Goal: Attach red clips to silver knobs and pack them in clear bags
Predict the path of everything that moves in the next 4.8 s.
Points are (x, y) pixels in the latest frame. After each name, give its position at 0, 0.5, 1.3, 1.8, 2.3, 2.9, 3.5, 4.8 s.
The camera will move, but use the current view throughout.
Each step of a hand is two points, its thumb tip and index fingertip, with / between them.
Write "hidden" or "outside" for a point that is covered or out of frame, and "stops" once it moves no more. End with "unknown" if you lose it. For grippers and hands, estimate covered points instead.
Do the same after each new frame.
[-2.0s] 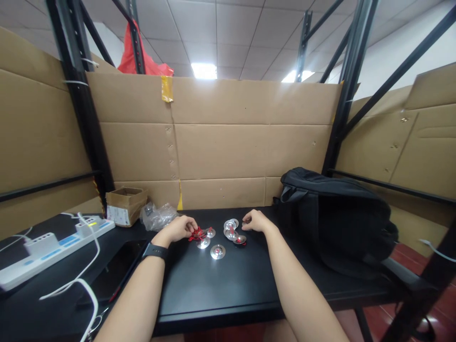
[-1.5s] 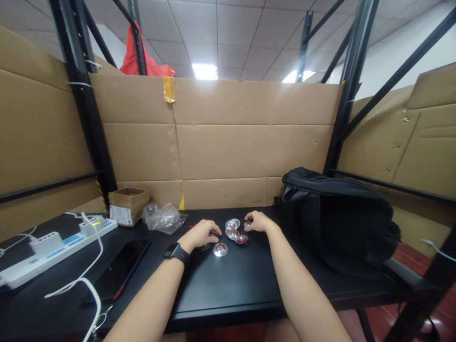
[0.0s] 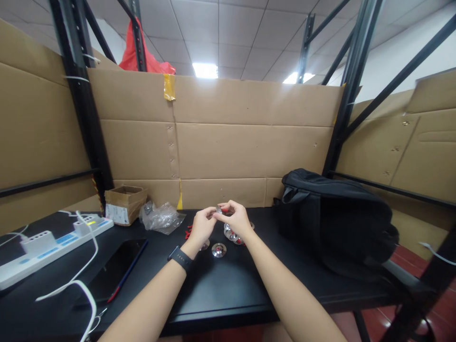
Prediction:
silver knob: (219, 209) (242, 218) (245, 222) hidden hidden hidden hidden hidden
silver knob: hidden (201, 232) hidden hidden (209, 229) (215, 215) (218, 218) (247, 223)
red clip: hidden hidden hidden hidden (206, 236) (214, 215) hidden hidden
left hand: (220, 215)/(223, 211) (194, 226)/(195, 227) (204, 236)/(210, 234) (204, 234)/(210, 234) (207, 230)/(214, 228) (211, 214)/(212, 207) (216, 218)/(216, 209) (223, 257)/(230, 249)
right hand: (216, 216)/(223, 212) (238, 217)/(239, 212) (244, 231)/(243, 223) (244, 229)/(243, 223) (243, 223)/(242, 217) (210, 224)/(210, 210) (215, 224)/(211, 210) (246, 230)/(244, 221)

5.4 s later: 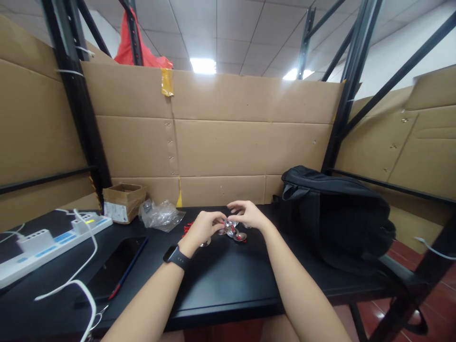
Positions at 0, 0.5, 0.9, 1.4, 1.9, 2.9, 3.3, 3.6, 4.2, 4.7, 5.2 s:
silver knob: (223, 228) (223, 216) (220, 206) (218, 208) (223, 207) (243, 223) (246, 223) hidden hidden hidden hidden
silver knob: (206, 242) (206, 242) (206, 242) (206, 242) (206, 242) (207, 247) (208, 248) (216, 223) (223, 217) (220, 222) (245, 213)
red clip: (220, 225) (220, 210) (221, 204) (216, 205) (213, 214) hidden hidden hidden hidden hidden hidden
red clip: hidden hidden hidden hidden hidden hidden hidden hidden (224, 215) (218, 220) (196, 225)
left hand: (225, 226)/(229, 224) (222, 213)/(221, 211) (213, 203)/(213, 203) (217, 208)/(215, 208) (211, 217)/(214, 216) (206, 248)/(216, 247) (203, 243)/(210, 246) (213, 219)/(218, 216) (225, 218)/(225, 214) (221, 221)/(220, 217) (189, 229)/(195, 226)
right hand: (229, 219)/(227, 209) (218, 227)/(217, 217) (222, 208)/(221, 209) (217, 213)/(217, 210) (222, 213)/(226, 200) (245, 226)/(246, 220) (248, 222)/(248, 222) (238, 217)/(236, 211) (224, 215)/(227, 218) (222, 222)/(224, 211) (243, 218)/(244, 209)

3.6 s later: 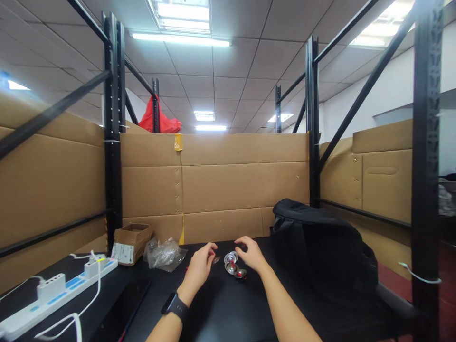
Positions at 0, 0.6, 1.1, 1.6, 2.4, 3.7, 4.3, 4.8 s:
silver knob: (215, 257) (221, 251) (219, 256) (242, 248) (245, 256) hidden hidden hidden
silver knob: (240, 274) (240, 274) (240, 274) (240, 274) (240, 274) (233, 273) (223, 255) (227, 257)
red clip: hidden (223, 249) (217, 256) (197, 263) hidden hidden hidden hidden
red clip: hidden hidden hidden (239, 274) (239, 274) (232, 271) (221, 253) (222, 253)
left hand: (213, 255)/(218, 251) (223, 253)/(224, 249) (220, 256)/(219, 253) (191, 268)/(196, 264) (231, 285)/(237, 269) (231, 272)/(233, 275) (222, 256)/(223, 257) (221, 256)/(223, 258)
right hand: (237, 252)/(234, 245) (222, 250)/(226, 253) (221, 257)/(223, 246) (241, 253)/(242, 244) (246, 262)/(244, 254) (243, 244)/(242, 241) (221, 261)/(221, 254) (222, 266)/(219, 253)

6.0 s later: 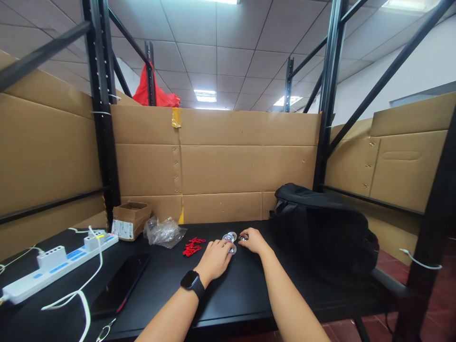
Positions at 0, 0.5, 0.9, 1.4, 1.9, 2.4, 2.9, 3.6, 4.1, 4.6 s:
silver knob: (232, 249) (230, 245) (226, 236) (224, 232) (226, 232) (238, 224) (246, 237) hidden hidden hidden
silver knob: hidden hidden (228, 246) (228, 246) (228, 246) (228, 246) (228, 246) (225, 249) (228, 234) (221, 230)
red clip: hidden hidden (226, 235) (223, 230) (226, 229) (203, 233) hidden hidden hidden hidden
red clip: hidden hidden hidden hidden hidden (228, 247) (228, 247) hidden hidden (220, 229)
left hand: (231, 255)/(235, 250) (228, 248)/(232, 249) (222, 239)/(228, 235) (225, 235)/(224, 234) (226, 235)/(225, 233) (204, 237)/(206, 236) (204, 243)/(207, 239) (222, 253)/(229, 250) (222, 243)/(227, 231) (219, 231)/(218, 225)
right hand: (241, 243)/(240, 236) (243, 237)/(242, 232) (224, 244)/(224, 237) (222, 231)/(227, 235) (223, 238)/(222, 228) (234, 231)/(234, 222) (244, 243)/(243, 234) (239, 237)/(238, 229) (225, 245)/(224, 228) (221, 236)/(220, 225)

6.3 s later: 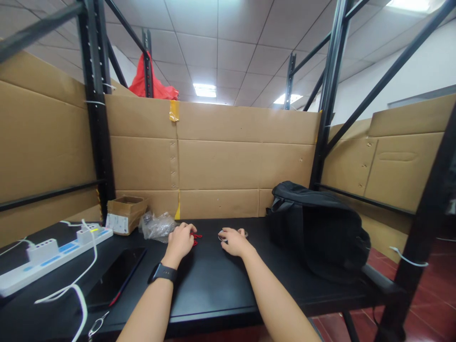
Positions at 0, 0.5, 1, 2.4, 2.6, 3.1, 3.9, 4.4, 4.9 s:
silver knob: (223, 238) (218, 232) (214, 226) (241, 233) (241, 233) hidden hidden hidden hidden
silver knob: (228, 234) (228, 234) (228, 234) (228, 234) (228, 234) (215, 240) (211, 233) (236, 227) (242, 233)
red clip: (224, 233) (221, 231) (218, 228) (192, 241) hidden hidden hidden hidden hidden
red clip: hidden hidden hidden (228, 241) (228, 241) (216, 247) (213, 235) (183, 234) hidden
left hand: (189, 236)/(195, 233) (208, 231)/(214, 229) (212, 228)/(217, 224) (189, 243)/(190, 243) (188, 242)/(189, 243) (211, 237)/(219, 237) (214, 231)/(208, 228) (183, 231)/(184, 228) (185, 234)/(186, 230)
right hand: (223, 242)/(218, 236) (219, 233)/(215, 234) (216, 230)/(217, 222) (240, 237)/(238, 230) (239, 238)/(236, 228) (220, 240)/(215, 241) (214, 232)/(210, 229) (233, 229)/(235, 224) (240, 242)/(241, 228)

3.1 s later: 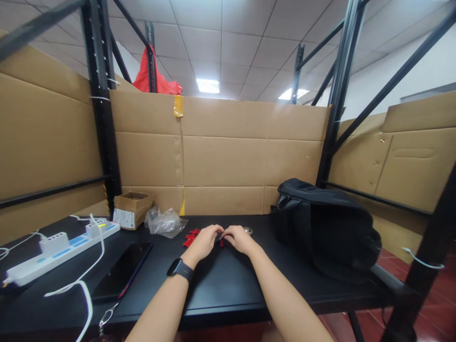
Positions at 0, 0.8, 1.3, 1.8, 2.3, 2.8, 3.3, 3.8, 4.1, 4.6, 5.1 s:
silver knob: (222, 237) (218, 229) (242, 224) (247, 230) (247, 232) (247, 232) (247, 232) (247, 232) (248, 229) (248, 229) (224, 226)
red clip: (222, 243) (219, 231) (189, 229) hidden hidden hidden hidden hidden hidden hidden hidden
red clip: hidden hidden hidden hidden hidden hidden hidden hidden (201, 239) (204, 232) (211, 229)
left hand: (217, 233)/(225, 233) (220, 228)/(213, 224) (188, 227)/(189, 224) (191, 230)/(191, 226) (187, 259)/(180, 247) (188, 258)/(182, 246) (187, 257)/(182, 243) (209, 235)/(210, 233) (200, 245)/(203, 241) (202, 232)/(204, 233) (218, 229)/(219, 228)
right hand: (226, 236)/(220, 237) (220, 228)/(216, 226) (239, 226)/(240, 220) (246, 239)/(246, 225) (246, 247)/(257, 237) (246, 248)/(257, 237) (245, 241)/(257, 228) (244, 229)/(245, 222) (247, 233)/(244, 227) (246, 231)/(246, 227) (224, 233)/(227, 224)

